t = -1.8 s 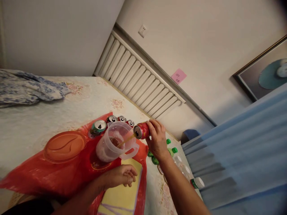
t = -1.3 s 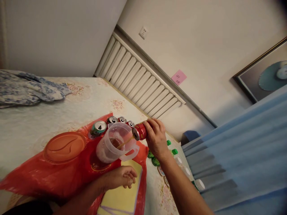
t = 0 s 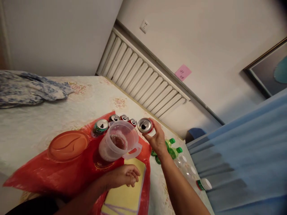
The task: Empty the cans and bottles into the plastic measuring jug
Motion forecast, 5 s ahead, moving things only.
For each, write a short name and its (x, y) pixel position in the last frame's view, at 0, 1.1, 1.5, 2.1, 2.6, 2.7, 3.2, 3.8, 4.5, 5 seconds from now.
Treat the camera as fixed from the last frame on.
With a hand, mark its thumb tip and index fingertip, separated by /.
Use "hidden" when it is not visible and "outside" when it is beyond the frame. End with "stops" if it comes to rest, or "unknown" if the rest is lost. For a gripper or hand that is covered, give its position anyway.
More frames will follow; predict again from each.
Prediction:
red drink can: (147, 127) hidden hidden (129, 128) (129, 128) (129, 128) (129, 128) hidden hidden hidden
clear bottle with green neck band: (199, 186) (199, 186) (199, 186) (199, 186) (199, 189) (200, 189) outside outside outside (172, 183)
wide white bottle cap: (206, 184) (206, 184) (206, 184) (206, 184) (206, 180) (206, 180) (194, 198) (186, 213) outside outside
left hand: (134, 184)/(138, 177) (135, 184)/(139, 178) (137, 184)/(139, 179) (137, 193)/(134, 196) (138, 196)/(134, 198) (137, 196)/(133, 198) outside/(186, 190) outside/(180, 196) (168, 205)/(162, 194) (116, 213)/(116, 197)

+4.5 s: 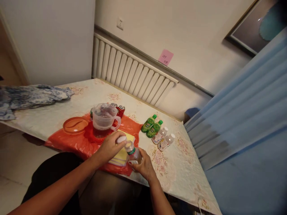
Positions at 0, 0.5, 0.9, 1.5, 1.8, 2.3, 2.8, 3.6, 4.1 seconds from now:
clear bottle with green neck band: (134, 155) (135, 134) (132, 118) (130, 110) (129, 107) (125, 104) (125, 115) (127, 146) (129, 150)
wide white bottle cap: (122, 140) (99, 151) (95, 152) (93, 152) (93, 152) (93, 153) (94, 145) (113, 139) (116, 142)
left hand: (126, 140)/(125, 138) (101, 151)/(104, 148) (98, 152)/(100, 151) (97, 152)/(99, 152) (97, 152)/(99, 152) (97, 153)/(99, 152) (96, 143)/(99, 145) (113, 141)/(118, 133) (116, 143)/(122, 138)
right hand: (130, 164)/(134, 150) (133, 141)/(135, 131) (133, 121)/(133, 111) (132, 112)/(128, 104) (131, 108)/(126, 102) (126, 104)/(120, 101) (124, 121)/(126, 109) (127, 156)/(128, 138) (128, 158)/(130, 140)

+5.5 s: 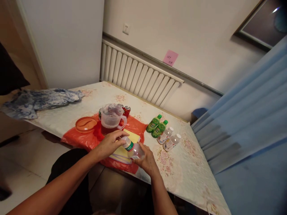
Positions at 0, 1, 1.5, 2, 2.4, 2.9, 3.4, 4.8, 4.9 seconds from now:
clear bottle with green neck band: (135, 151) (139, 148) (136, 120) (127, 117) stops
wide white bottle cap: (125, 141) (132, 137) (140, 110) (130, 108) stops
clear bottle with white and yellow label: (171, 143) (171, 143) (171, 143) (171, 143) (171, 143) (172, 141) (166, 145) (132, 156) (131, 156)
small white bottle cap: (178, 136) (178, 136) (178, 136) (178, 136) (178, 136) (178, 135) (172, 138) (126, 147) (124, 146)
left hand: (126, 141)/(129, 136) (126, 137)/(126, 133) (106, 146)/(106, 148) stops
right hand: (134, 160)/(137, 142) (137, 156)/(140, 141) (133, 123)/(137, 116) (124, 120)/(128, 114) (138, 129)/(143, 124) (170, 143)/(177, 144) (162, 146)/(166, 144) (134, 164)/(132, 151) (133, 164)/(131, 151)

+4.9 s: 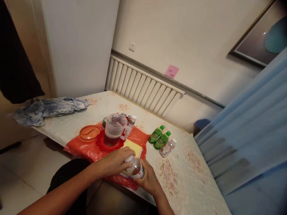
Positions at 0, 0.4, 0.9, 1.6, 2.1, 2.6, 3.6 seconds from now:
clear bottle with white and yellow label: (135, 169) (141, 143) (137, 122) (137, 115) (134, 115) (135, 127) (136, 155)
small white bottle cap: (129, 158) (114, 154) (102, 162) (103, 161) (103, 162) (110, 145) (129, 150)
left hand: (130, 163)/(136, 159) (119, 153)/(119, 156) (106, 162)/(109, 161) (107, 162)/(110, 161) (106, 165)/(111, 160) (114, 148)/(116, 142) (127, 151)/(132, 145)
right hand: (137, 178)/(135, 163) (141, 150)/(141, 138) (141, 126)/(139, 117) (138, 117)/(133, 112) (135, 117)/(130, 112) unknown

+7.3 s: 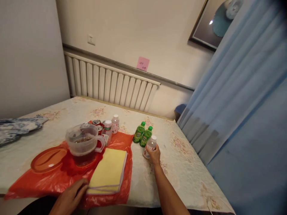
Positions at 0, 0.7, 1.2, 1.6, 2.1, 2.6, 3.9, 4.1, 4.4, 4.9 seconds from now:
clear bottle with white and pink label: (150, 148) (128, 176) (123, 175) (117, 171) (114, 135) (112, 126) (106, 119) (110, 124) (110, 146) (115, 169)
small white bottle cap: (154, 138) (124, 171) (116, 171) (101, 167) (74, 189) (71, 193) (72, 194) (70, 193) (79, 172) (100, 168)
left hand: (89, 184)/(90, 184) (123, 173)/(130, 164) (115, 177)/(124, 163) (106, 169)/(106, 162) (76, 188)/(83, 180) (73, 191)/(80, 182) (71, 193)/(79, 182) (71, 192)/(78, 182) (83, 176)/(85, 167) (99, 173)/(103, 162)
right hand: (147, 146)/(151, 144) (124, 188)/(125, 169) (119, 188)/(119, 170) (116, 182)/(115, 167) (117, 141)/(113, 129) (113, 129)/(107, 122) (96, 124)/(94, 122) (105, 129)/(101, 123) (110, 153)/(108, 141) (117, 178)/(115, 160)

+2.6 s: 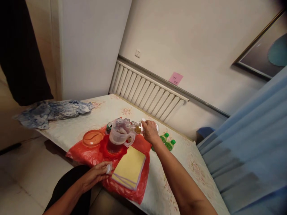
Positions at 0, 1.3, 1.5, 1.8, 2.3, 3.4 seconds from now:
clear bottle with white and pink label: (144, 127) (143, 120) (144, 125) (140, 144) (140, 166) (145, 167)
small white bottle cap: (109, 169) (108, 170) (108, 168) (118, 155) (133, 159) (140, 157)
left hand: (109, 168)/(112, 164) (108, 169)/(112, 164) (109, 168)/(112, 163) (121, 159)/(121, 153) (134, 163)/(135, 155) (139, 164)/(139, 155)
right hand: (145, 130)/(141, 123) (136, 122)/(134, 120) (140, 128)/(138, 122) (140, 150)/(140, 138) (141, 174)/(142, 157) (143, 174)/(145, 158)

